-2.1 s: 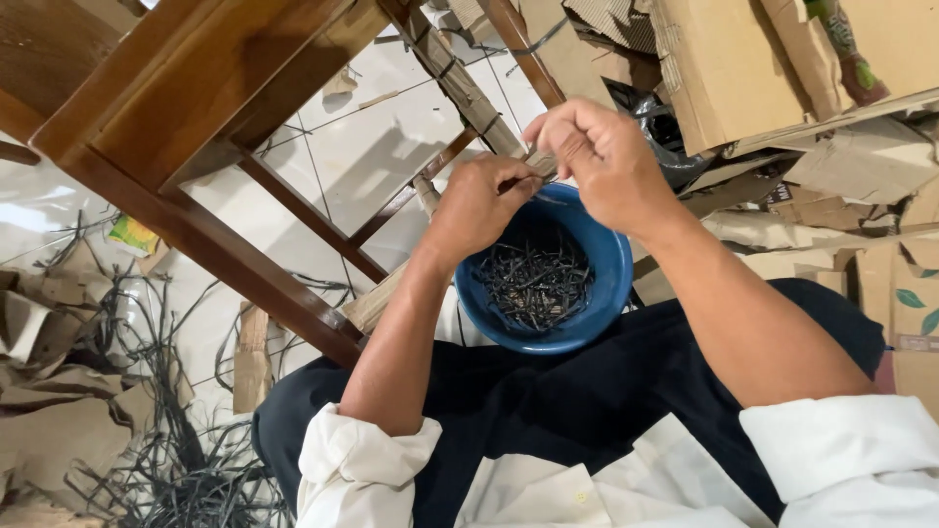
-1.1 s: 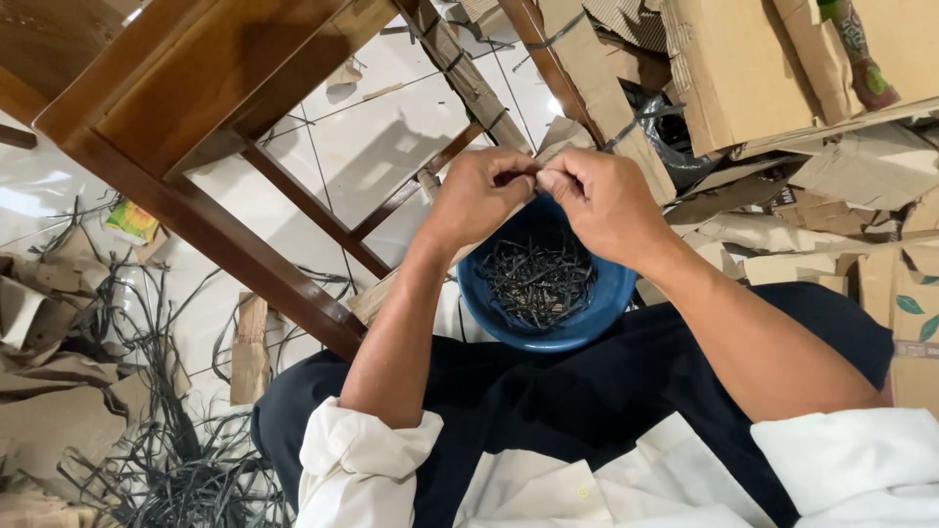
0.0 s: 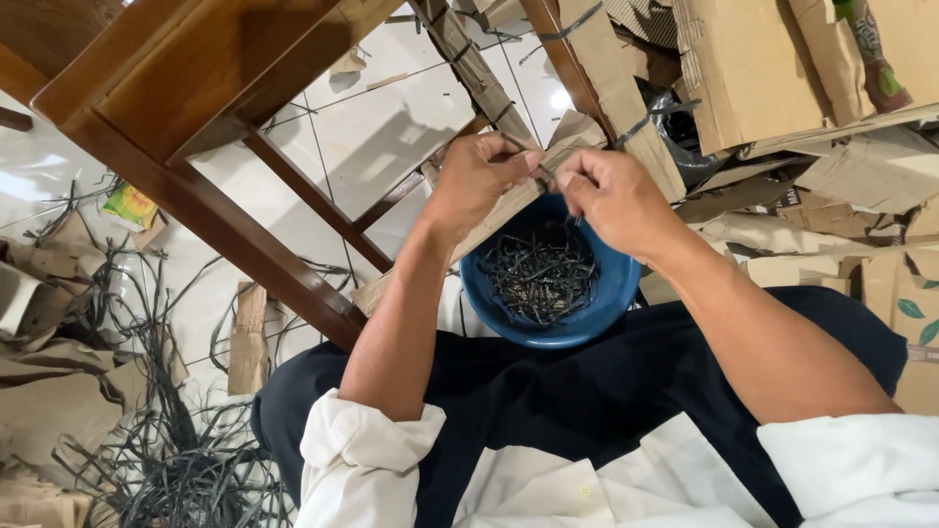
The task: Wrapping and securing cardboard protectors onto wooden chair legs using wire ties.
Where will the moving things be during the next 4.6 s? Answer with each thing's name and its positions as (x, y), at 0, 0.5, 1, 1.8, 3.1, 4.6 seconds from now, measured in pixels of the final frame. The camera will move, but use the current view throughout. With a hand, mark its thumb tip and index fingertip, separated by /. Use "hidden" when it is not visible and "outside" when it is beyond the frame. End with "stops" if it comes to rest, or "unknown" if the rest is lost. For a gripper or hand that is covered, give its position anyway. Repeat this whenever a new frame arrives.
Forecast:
left hand: (542, 157)/(540, 162) (531, 177)/(547, 145) (528, 157)/(525, 162) (536, 153)/(528, 158) (513, 134)/(516, 146) (447, 252)/(453, 222)
right hand: (562, 173)/(562, 197) (550, 185)/(552, 206) (553, 177)/(556, 184) (548, 160)/(533, 153) (551, 183)/(561, 177) (529, 276)/(515, 265)

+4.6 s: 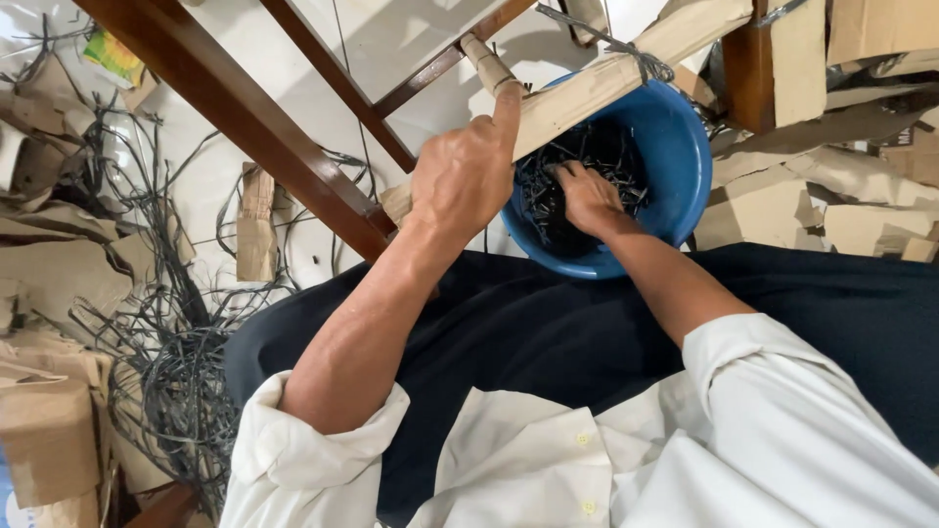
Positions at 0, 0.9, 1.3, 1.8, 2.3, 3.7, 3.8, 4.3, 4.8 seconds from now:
black plastic tie strip: hidden (536, 167) (474, 198) (452, 87) (484, 167) (483, 157) (481, 157) (483, 159) (471, 176)
left hand: (493, 151)/(505, 111) (501, 179)/(471, 157) (463, 126)/(465, 164) (455, 125)/(468, 137) (485, 176)/(499, 172) (477, 185)/(469, 168) (474, 176)/(465, 173) (437, 139)/(433, 148) (449, 116)/(460, 145)
right hand: (570, 191)/(555, 176) (536, 164)/(531, 159) (480, 175)/(472, 176) (496, 188)/(491, 203) (482, 166)/(499, 178) (486, 159)/(478, 172) (492, 163)/(480, 170) (519, 183)/(504, 201) (516, 188)/(516, 223)

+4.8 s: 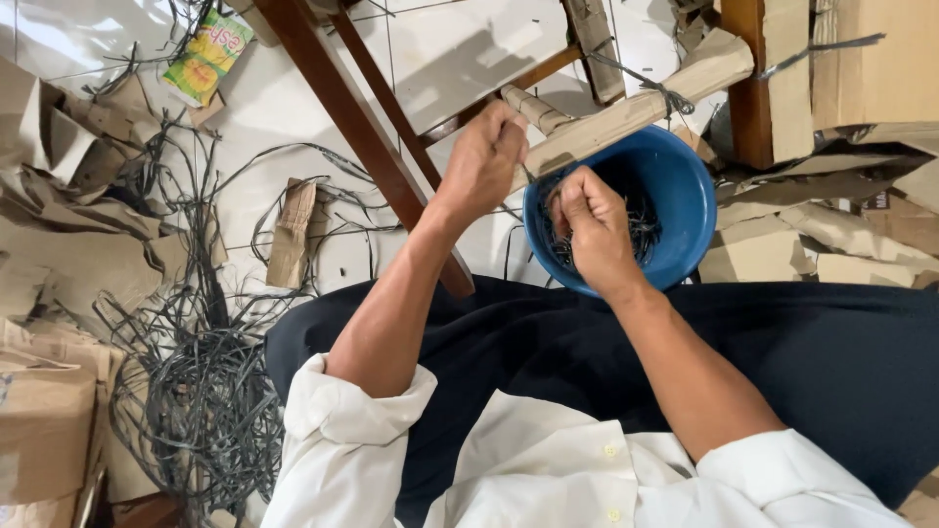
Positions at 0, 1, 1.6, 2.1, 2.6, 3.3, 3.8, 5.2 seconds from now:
black plastic tie strip: (528, 173) (538, 139) (525, 138) (537, 142) (533, 139) (531, 145) (525, 160) (513, 171)
left hand: (515, 123)/(521, 147) (542, 155)/(536, 162) (537, 149)/(536, 138) (519, 167)/(515, 106) (520, 154)/(525, 112) (526, 159)/(517, 162) (498, 156)/(497, 159) (501, 101)/(474, 145)
right hand: (568, 182)/(562, 217) (573, 149)/(557, 138) (542, 162)/(545, 160) (541, 152)/(541, 147) (545, 152)/(538, 162) (544, 145)/(534, 160) (556, 164)/(556, 175) (531, 180)/(530, 194)

